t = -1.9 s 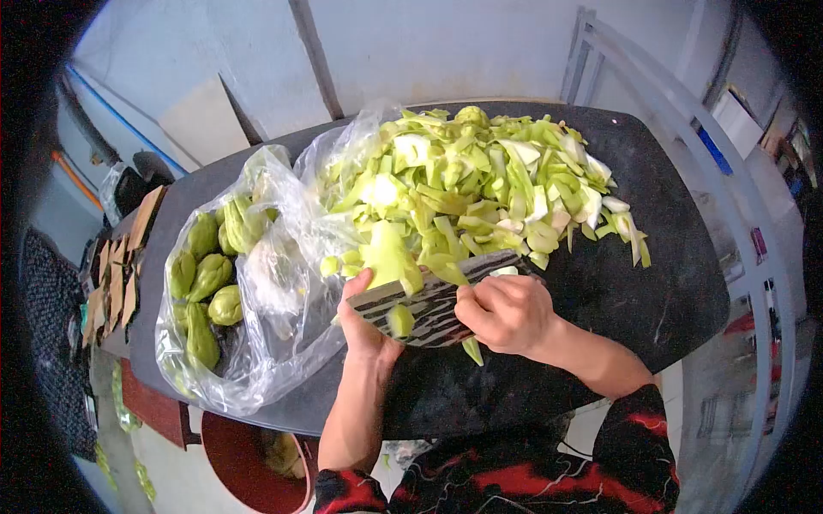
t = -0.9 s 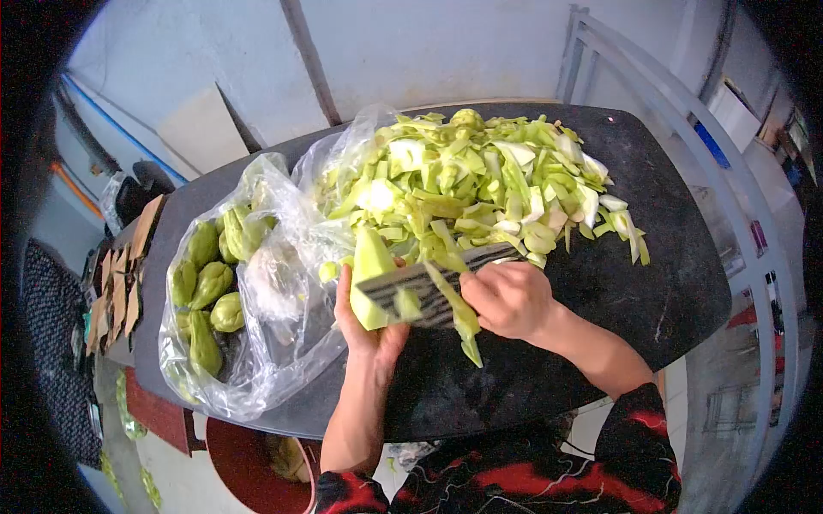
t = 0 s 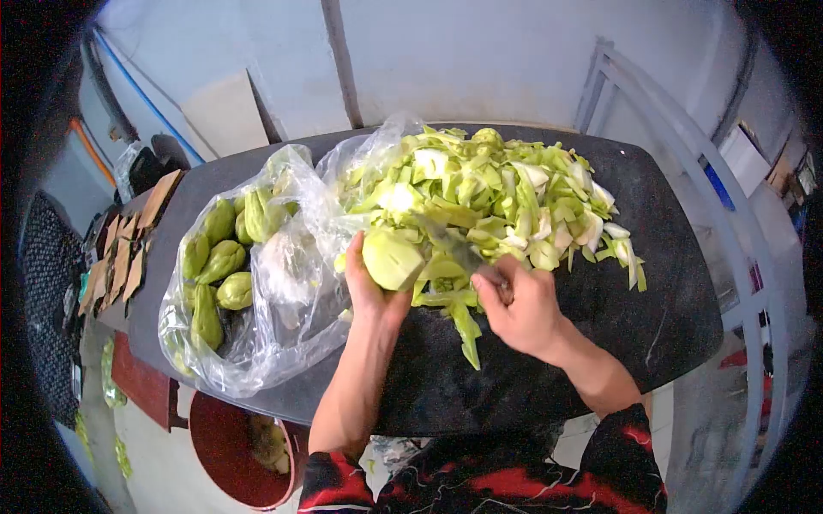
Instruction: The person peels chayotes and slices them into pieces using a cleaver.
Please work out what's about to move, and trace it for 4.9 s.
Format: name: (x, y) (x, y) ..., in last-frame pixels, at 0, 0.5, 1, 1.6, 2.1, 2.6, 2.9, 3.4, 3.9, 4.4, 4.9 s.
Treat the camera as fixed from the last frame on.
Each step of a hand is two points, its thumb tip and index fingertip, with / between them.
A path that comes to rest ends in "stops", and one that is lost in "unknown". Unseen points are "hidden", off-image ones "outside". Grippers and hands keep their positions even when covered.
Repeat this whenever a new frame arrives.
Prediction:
cleaver with wooden handle: (460, 252) (440, 280) (425, 313) (430, 300) (429, 299) (427, 304) (427, 299) (464, 249) (491, 246) (483, 257) (476, 256)
peeled chayote: (393, 257) (410, 257) (398, 267) (396, 271) (399, 275) (404, 280) (407, 281) (422, 263) (439, 272) stops
left hand: (360, 236)/(383, 222) (370, 232)/(404, 213) (363, 242)/(379, 236) (362, 244)/(375, 235) (363, 247)/(376, 239) (366, 249)/(378, 239) (367, 250)/(381, 241) (382, 239)/(404, 236) (444, 303)/(436, 249) (448, 307)/(432, 251) (444, 302)/(429, 254)
right hand: (478, 281)/(489, 275) (456, 300)/(467, 296) (453, 330)/(454, 318) (450, 314)/(455, 309) (447, 325)/(453, 310) (446, 329)/(449, 312) (446, 322)/(450, 307) (463, 291)/(473, 255) (466, 310)/(480, 248) (460, 317)/(474, 251) (465, 312)/(469, 256)

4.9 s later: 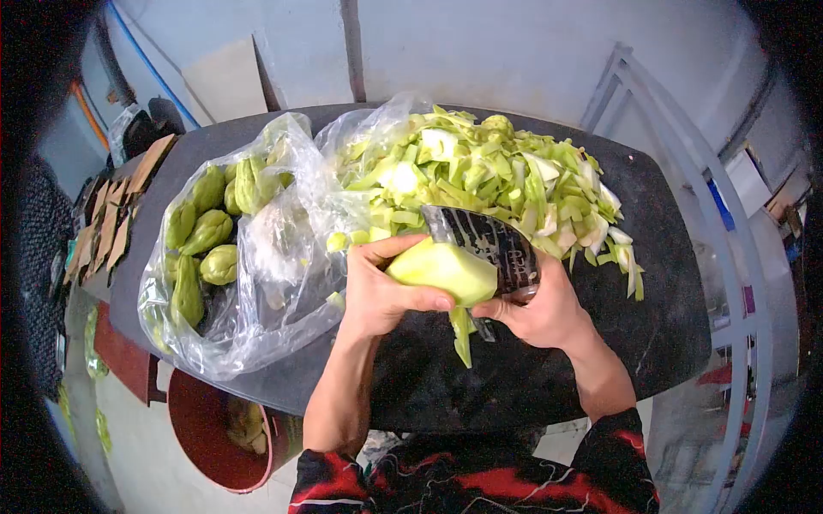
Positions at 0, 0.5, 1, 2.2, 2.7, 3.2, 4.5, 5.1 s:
cleaver with wooden handle: (489, 251) (491, 242) (489, 243) (466, 288) (444, 297) (484, 258) (460, 275) (465, 274)
peeled chayote: (445, 271) (450, 263) (451, 265) (441, 255) (448, 265) (387, 231) (386, 237) (402, 245)
left hand: (449, 298)/(435, 242) (455, 292)/(441, 238) (459, 292)/(443, 240) (412, 256)/(437, 234) (423, 264)/(447, 247) (329, 232)/(380, 204) (350, 220)/(387, 204) (364, 231)/(397, 216)
right hand: (472, 312)/(479, 249) (462, 309)/(473, 262) (462, 306)/(465, 270) (448, 312)/(446, 283) (442, 322)/(440, 289) (480, 241)/(489, 246) (470, 271)/(479, 289) (472, 270)/(476, 283)

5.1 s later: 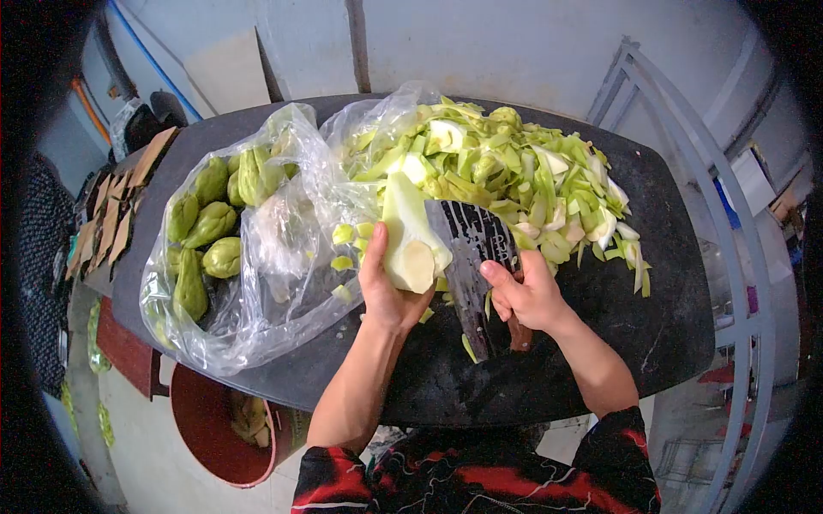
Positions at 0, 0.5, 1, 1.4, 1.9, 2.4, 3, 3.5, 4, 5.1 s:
cleaver with wooden handle: (476, 267) (482, 259) (483, 266) (484, 251) (413, 321) (412, 315) (397, 293) (416, 264) (475, 229) (570, 190)
peeled chayote: (411, 238) (434, 251) (439, 265) (408, 245) (355, 252) (365, 255) (394, 256) (399, 244) (396, 234) (182, 396)
left hand: (373, 223)/(406, 208) (399, 227)/(437, 216) (410, 225)/(449, 224) (360, 220)/(399, 194) (304, 262)/(324, 214) (312, 268)/(346, 219) (350, 259)/(382, 218) (375, 244)/(385, 200) (365, 213)/(394, 189) (164, 407)/(167, 384)
right hand: (483, 264)/(486, 277) (486, 256)/(488, 273) (489, 269)/(492, 274) (497, 251)/(504, 271) (448, 345)/(451, 332) (447, 338)/(447, 323) (444, 326)/(447, 309) (446, 296)/(458, 291) (488, 244)/(495, 244) (573, 194)/(576, 208)

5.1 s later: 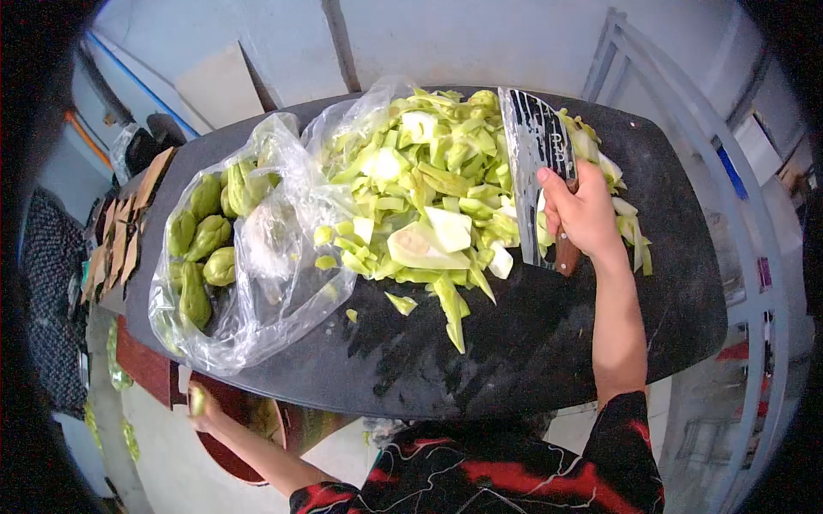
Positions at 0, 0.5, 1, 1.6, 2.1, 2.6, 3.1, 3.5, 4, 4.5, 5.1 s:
cleaver with wooden handle: (538, 167) (538, 170) (536, 188) (525, 192) (464, 235) (452, 241) (455, 242) (453, 241) (453, 235) (449, 238) (371, 277)
peeled chayote half: (424, 248) (424, 248) (444, 253) (402, 209) (395, 208) (382, 219) (376, 217) (384, 222) (404, 233) (409, 236) (336, 224)
left hand: (180, 412)/(182, 391) (188, 397)/(184, 393) (425, 267)/(443, 223) (371, 192)/(400, 185) (362, 191)/(395, 181) (350, 194)/(385, 180) (338, 193)/(378, 176) (351, 199)/(390, 187) (370, 207)/(419, 199) (375, 211)/(420, 202) (294, 226)/(320, 192)
right hand: (541, 171)/(546, 186) (540, 174)/(550, 188) (550, 202)/(562, 209) (547, 214)/(560, 219) (474, 226)/(485, 240) (461, 234)/(472, 248) (465, 240)/(470, 240) (460, 241)/(466, 242) (459, 234)/(465, 239) (455, 231)/(468, 251) (411, 309)/(411, 302)

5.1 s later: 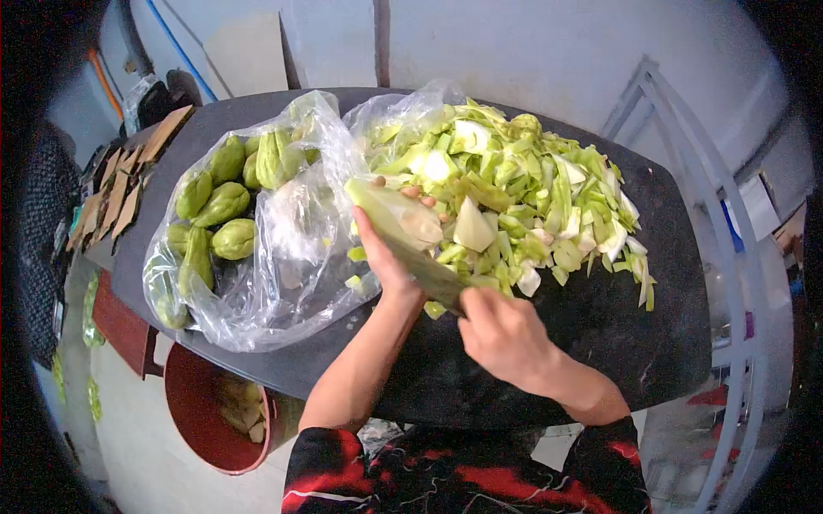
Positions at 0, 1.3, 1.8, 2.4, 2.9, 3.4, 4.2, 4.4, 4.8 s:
cleaver with wooden handle: (431, 276) (418, 253) (417, 246) (464, 222) (515, 209) (618, 189) (641, 191) (641, 196) (654, 185)
peeled chayote half: (399, 216) (419, 220) (432, 218) (430, 211) (427, 211) (163, 340) hidden hidden hidden
left hand: (350, 209)/(380, 179) (378, 214)/(403, 185) (383, 204)/(426, 186) (444, 222)/(427, 173) (405, 194)/(435, 177) (173, 339)/(150, 320) (162, 344)/(153, 336) (213, 247)/(205, 228) (243, 197)/(238, 179)
right hand: (466, 314)/(470, 307) (443, 300)/(454, 286) (451, 290)/(457, 279) (483, 255)/(489, 248) (523, 219)/(525, 219) (621, 201)/(619, 201) (642, 215)/(640, 206) (641, 230)/(640, 210) (649, 243)/(647, 217)

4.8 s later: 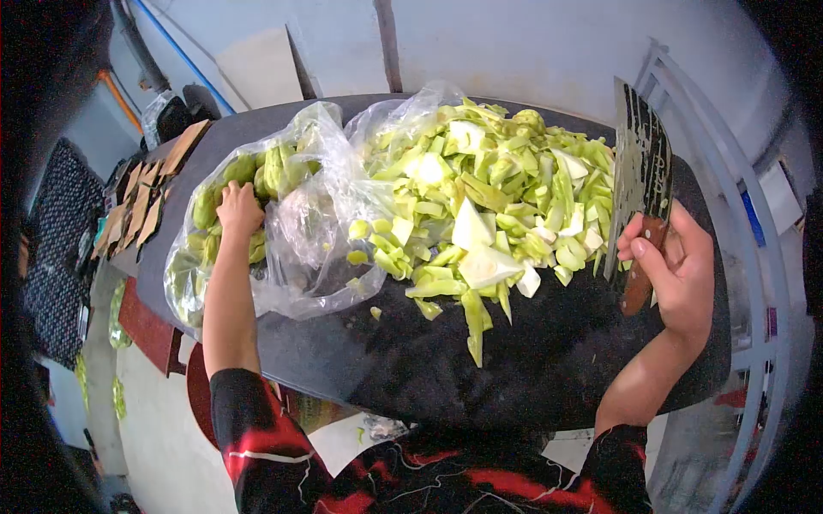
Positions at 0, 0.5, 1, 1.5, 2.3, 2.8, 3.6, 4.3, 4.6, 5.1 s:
cleaver with wooden handle: (640, 173) (638, 172) (600, 189) (570, 208) (474, 232) (491, 206) (500, 188) (484, 202) (487, 196) (442, 231)
unpeeled green chayote: (242, 206) (241, 202) (245, 188) (240, 184) (331, 161) (404, 197) (401, 214) (398, 210) (353, 205) (393, 241)
left hand: (253, 206)/(248, 190) (252, 212)/(248, 199) (215, 183)/(217, 188) (256, 189)/(225, 178) (285, 138)/(307, 133) (365, 202)/(392, 185) (342, 233)/(388, 199) (356, 242)/(378, 196) (298, 218)/(340, 187) (413, 253)/(406, 220)
right hand: (637, 240)/(634, 209) (639, 240)/(636, 203) (614, 246)/(610, 216) (596, 270)/(591, 212) (506, 275)/(500, 232) (508, 244)/(509, 215) (511, 236)/(520, 223) (497, 245)/(503, 229) (504, 242)/(510, 224) (481, 272)/(478, 248)

